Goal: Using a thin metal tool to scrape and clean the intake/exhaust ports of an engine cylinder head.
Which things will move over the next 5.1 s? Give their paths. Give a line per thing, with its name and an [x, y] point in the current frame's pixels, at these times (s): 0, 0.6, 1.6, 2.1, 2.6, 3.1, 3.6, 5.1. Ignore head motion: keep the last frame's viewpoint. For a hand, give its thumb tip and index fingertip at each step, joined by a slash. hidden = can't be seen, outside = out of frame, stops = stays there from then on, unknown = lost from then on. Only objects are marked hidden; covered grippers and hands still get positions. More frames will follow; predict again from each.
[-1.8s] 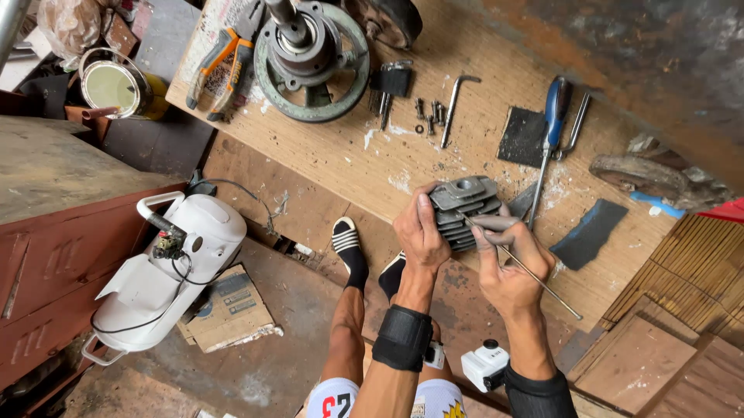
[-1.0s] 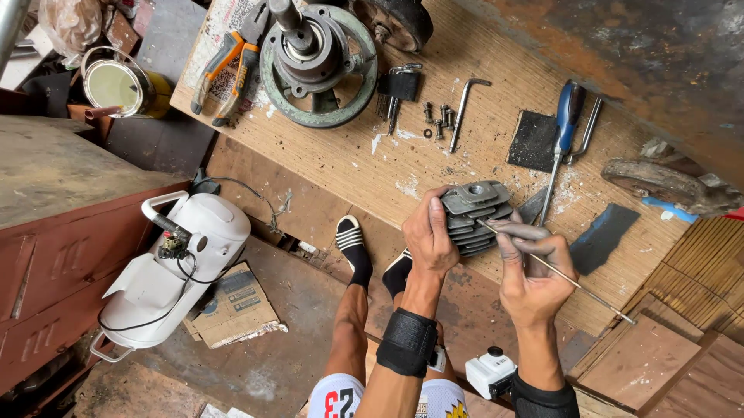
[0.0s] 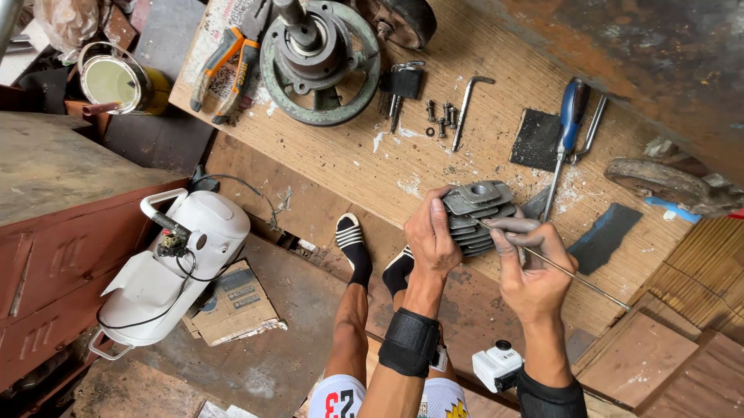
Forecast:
thin metal rod: [553, 265] [542, 273] [542, 276] [539, 280] [539, 278] [540, 274] stops
right hand: [498, 232]/[513, 243] [487, 233]/[501, 246] [494, 235]/[511, 252] [491, 239]/[509, 256] [490, 233]/[508, 252] [488, 237]/[503, 253] [489, 234]/[511, 251] [491, 234]/[488, 243]

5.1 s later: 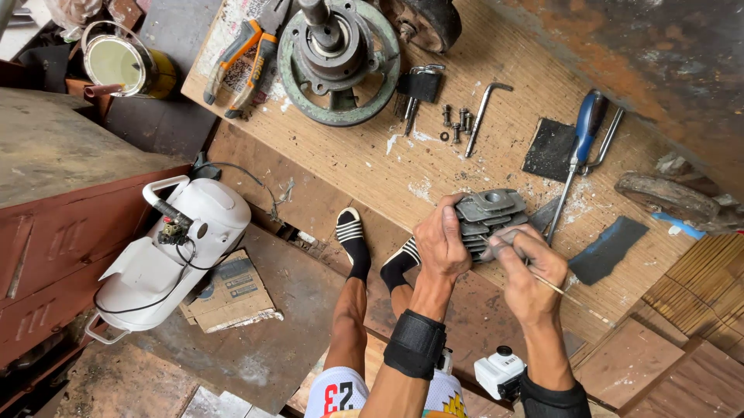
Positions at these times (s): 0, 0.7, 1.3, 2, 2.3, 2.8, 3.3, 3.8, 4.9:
thin metal rod: [549, 283] [549, 286] [543, 289] [532, 290] [534, 293] [530, 290] [534, 286] [546, 284] [567, 252]
right hand: [497, 242]/[494, 251] [501, 245]/[505, 265] [494, 250]/[489, 259] [482, 248]/[481, 260] [485, 250]/[493, 272] [479, 249]/[482, 263] [486, 249]/[496, 272] [490, 239]/[492, 253] [502, 217]/[507, 232]

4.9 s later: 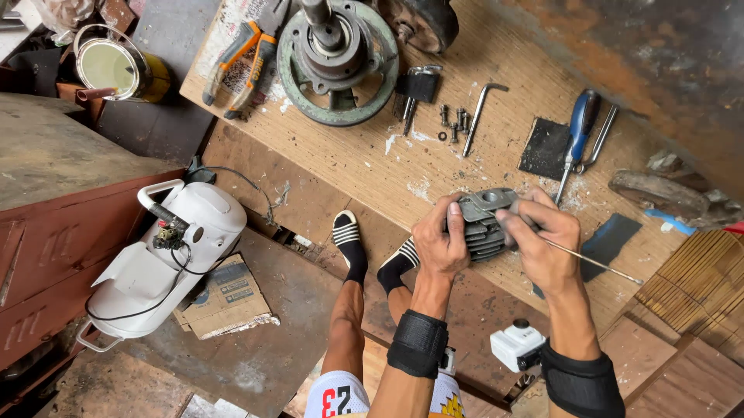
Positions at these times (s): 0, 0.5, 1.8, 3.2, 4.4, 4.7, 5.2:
thin metal rod: [565, 248] [573, 252] [567, 268] [573, 248] [580, 239] [570, 228] [596, 232]
right hand: [501, 216]/[506, 230] [507, 223]/[519, 239] [504, 232]/[514, 240] [506, 218]/[515, 227] [513, 217]/[534, 236] [514, 215]/[532, 226] [524, 214]/[555, 233]

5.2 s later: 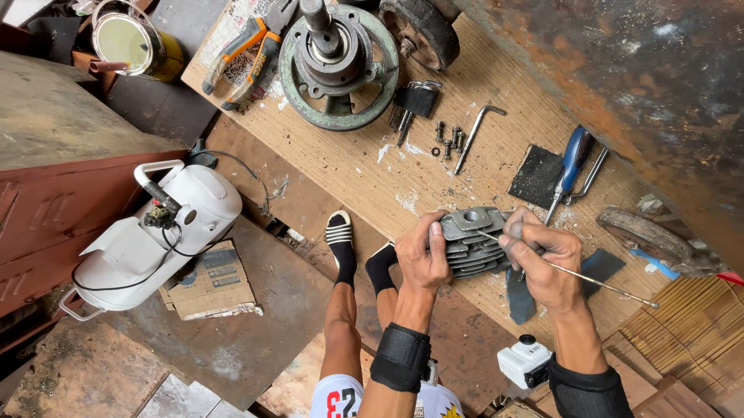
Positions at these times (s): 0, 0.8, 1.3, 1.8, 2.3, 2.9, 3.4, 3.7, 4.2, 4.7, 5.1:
thin metal rod: [567, 269] [567, 247] [562, 242] [563, 248] [553, 262] [553, 250] [541, 289] [475, 288] [510, 283] stops
right hand: [503, 243]/[529, 264] [504, 231]/[524, 253] [492, 232]/[519, 245] [499, 237]/[525, 251] [489, 242]/[520, 255] [493, 236]/[516, 248] [479, 251]/[490, 255] [444, 248]/[448, 243] [466, 226]/[480, 246] stops

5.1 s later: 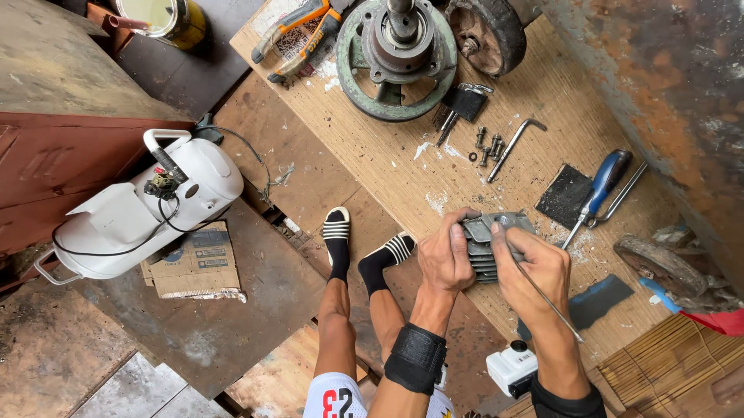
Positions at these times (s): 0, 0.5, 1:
thin metal rod: [538, 288] [525, 274] [547, 299]
right hand: [496, 228]/[510, 251] [469, 241]/[477, 259] [506, 259]/[531, 252]

